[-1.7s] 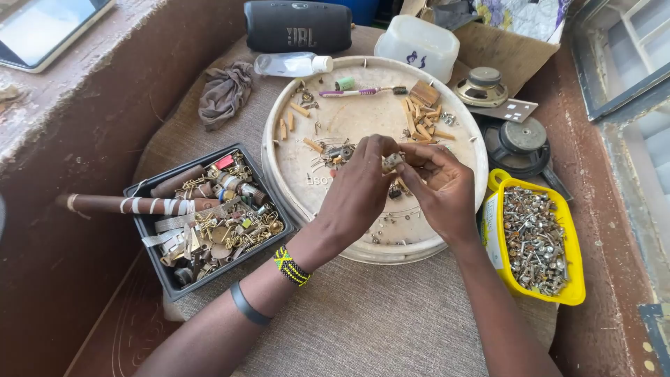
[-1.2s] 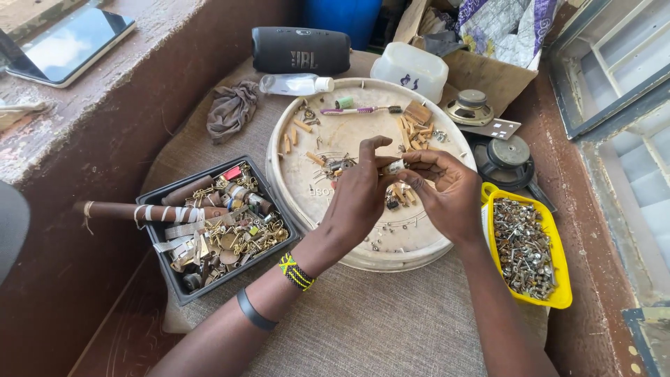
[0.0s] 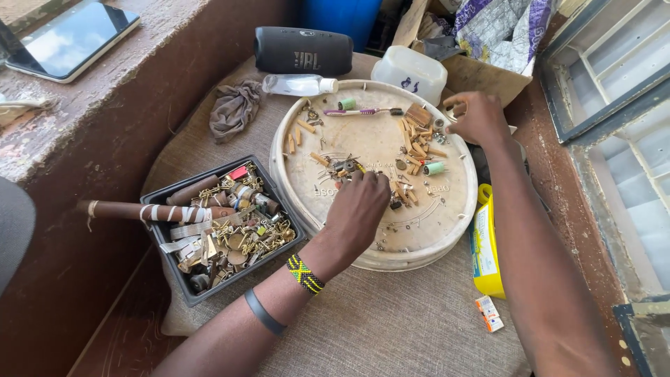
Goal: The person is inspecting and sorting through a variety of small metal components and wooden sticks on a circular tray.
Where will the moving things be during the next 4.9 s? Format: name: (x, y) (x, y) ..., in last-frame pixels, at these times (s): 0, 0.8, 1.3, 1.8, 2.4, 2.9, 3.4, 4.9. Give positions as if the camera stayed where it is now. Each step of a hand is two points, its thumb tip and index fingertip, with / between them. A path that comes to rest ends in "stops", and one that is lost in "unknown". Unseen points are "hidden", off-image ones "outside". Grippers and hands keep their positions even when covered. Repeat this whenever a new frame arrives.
tiny brass piece: hidden (401, 170) (416, 158) (282, 230) hidden hidden hidden hidden
left hand: (361, 213)/(373, 192) (393, 173)/(394, 164) (377, 188)/(394, 178) (389, 226)/(393, 199) (397, 150)/(397, 151) (398, 150)/(400, 157) (412, 160)/(408, 155) (381, 202)/(386, 193)
right hand: (450, 131)/(444, 105) (410, 178)/(407, 169) (420, 166)/(420, 156) (310, 227)/(283, 225) (402, 175)/(405, 160) (415, 170)/(412, 162) (413, 170)/(414, 156) (451, 158)/(458, 144)

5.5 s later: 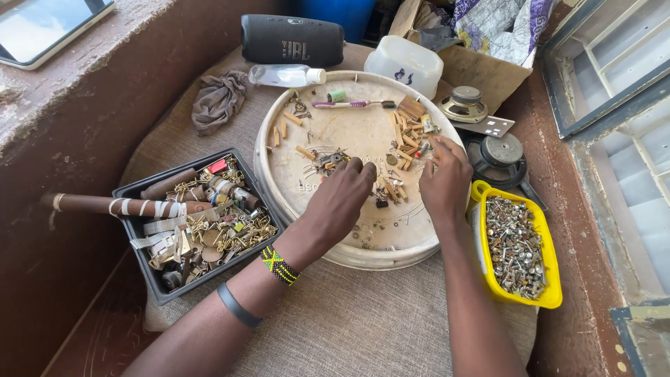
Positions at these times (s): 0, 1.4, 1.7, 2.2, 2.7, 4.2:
small black electrical component: (381, 202) (381, 202) (381, 202) (380, 201) hidden (384, 148)
left hand: (350, 192)/(366, 176) (350, 192)/(359, 185) (350, 190)/(357, 184) (354, 178)/(362, 173) (357, 172)/(358, 167) (347, 182)/(359, 174)
right hand: (429, 163)/(432, 137) (406, 168)/(408, 156) (417, 166)/(415, 150) (380, 202)/(378, 192) (385, 194)/(390, 188) (393, 189)/(397, 182)

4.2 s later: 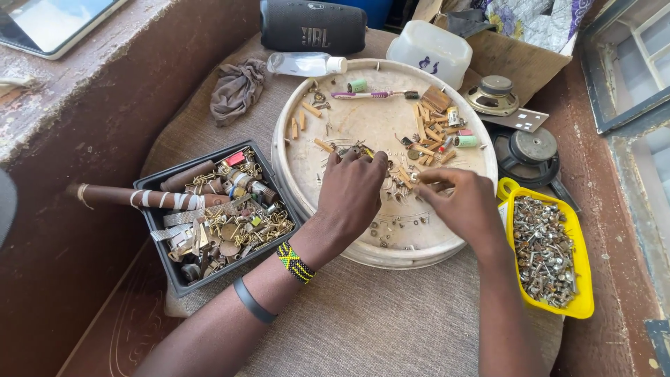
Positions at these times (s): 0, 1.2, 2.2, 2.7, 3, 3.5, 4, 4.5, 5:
flat metal strip: hidden (372, 175) hidden hidden (235, 263) stops
silver coin-like disc: hidden hidden (413, 160) (252, 213) (219, 244) stops
left hand: (367, 178)/(379, 169) (396, 190)/(404, 170) (393, 144)/(404, 163) (387, 184)/(388, 177) (392, 193)/(399, 184) (401, 168)/(400, 160) (402, 164)/(405, 162) (401, 168)/(402, 163) (399, 168)/(401, 153)
right hand: (415, 187)/(419, 179) (375, 179)/(382, 171) (411, 164)/(419, 151) (249, 216)/(239, 206) (358, 186)/(349, 172) (419, 175)/(413, 162) (410, 173)/(410, 165) (405, 174)/(407, 164) (403, 174)/(409, 169)

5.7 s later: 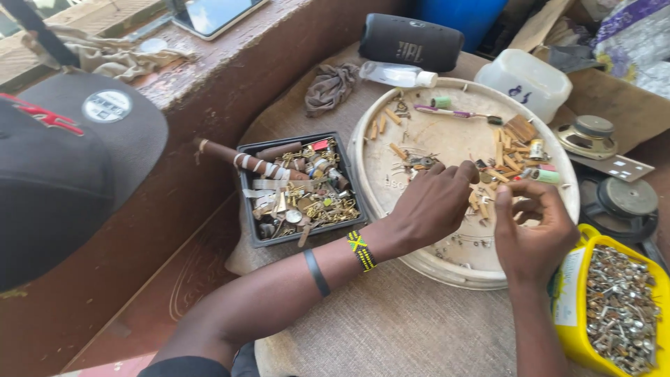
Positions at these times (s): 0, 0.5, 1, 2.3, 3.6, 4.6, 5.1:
flat metal strip: (304, 235) (298, 237) (301, 240) (279, 229) stops
left hand: (458, 194)/(472, 178) (454, 200)/(467, 186) (460, 210)/(472, 193) (418, 177)/(428, 167) (446, 205)/(454, 192) (420, 180)/(437, 173) (421, 183)/(435, 182)
right hand: (508, 188)/(510, 188) (287, 228)/(287, 216) (296, 245)/(289, 230) (438, 215)/(437, 213) (301, 219)/(289, 214) (446, 202)/(444, 190) (448, 193)/(456, 188)

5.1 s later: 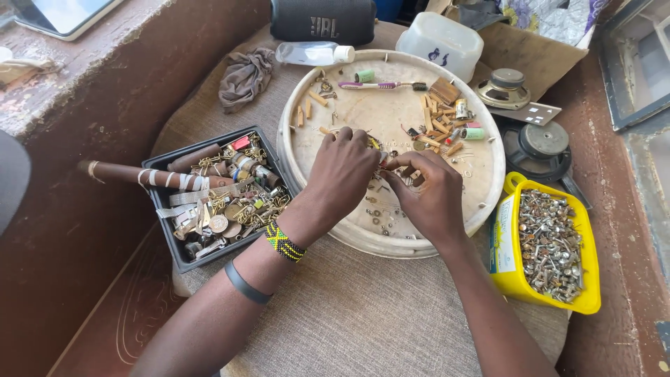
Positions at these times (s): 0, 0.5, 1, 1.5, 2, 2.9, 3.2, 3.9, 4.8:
small copper-coloured metal piece: (385, 162) (388, 159) (258, 191) hidden hidden hidden hidden hidden hidden
left hand: (356, 167)/(370, 163) (372, 174)/(375, 160) (370, 165)/(385, 150) (369, 156)/(375, 151) (387, 142)/(390, 140) (383, 179)/(385, 179) (381, 178)/(389, 172) (390, 160)/(397, 159) (382, 166)/(390, 167)
right hand: (382, 173)/(388, 166) (394, 159)/(400, 152) (268, 197)/(263, 185) (280, 190)/(270, 183) (401, 164)/(399, 141) (415, 152)/(420, 153) (405, 160)/(409, 151) (545, 191)/(543, 180) (507, 162)/(508, 155)

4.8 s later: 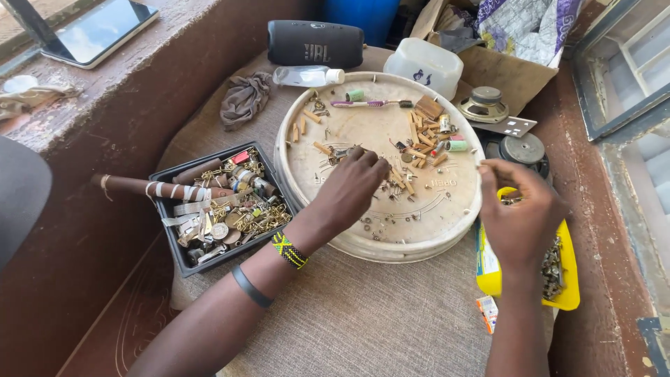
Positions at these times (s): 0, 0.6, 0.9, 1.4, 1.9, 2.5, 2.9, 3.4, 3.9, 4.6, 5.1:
cream and brass fitting: hidden hidden hidden hidden hidden hidden hidden (409, 167) (426, 172) (401, 150) (256, 162)
left hand: (375, 175)/(382, 176) (386, 189)/(378, 179) (418, 179)/(400, 177) (415, 177)/(401, 175) (367, 177)/(372, 171) (354, 172)/(357, 157) (350, 172)/(358, 158) (409, 166)/(397, 161) (416, 170)/(419, 163) (404, 188)/(401, 178) (405, 199)/(403, 195)
right hand: (486, 167)/(487, 161) (527, 176)/(521, 165) (428, 189)/(432, 171) (413, 185)/(420, 173) (515, 176)/(509, 169) (505, 185)/(489, 175) (436, 197)/(421, 189) (403, 193)/(417, 164) (417, 189)/(431, 160) (394, 167)/(413, 139) (268, 173)/(257, 162)

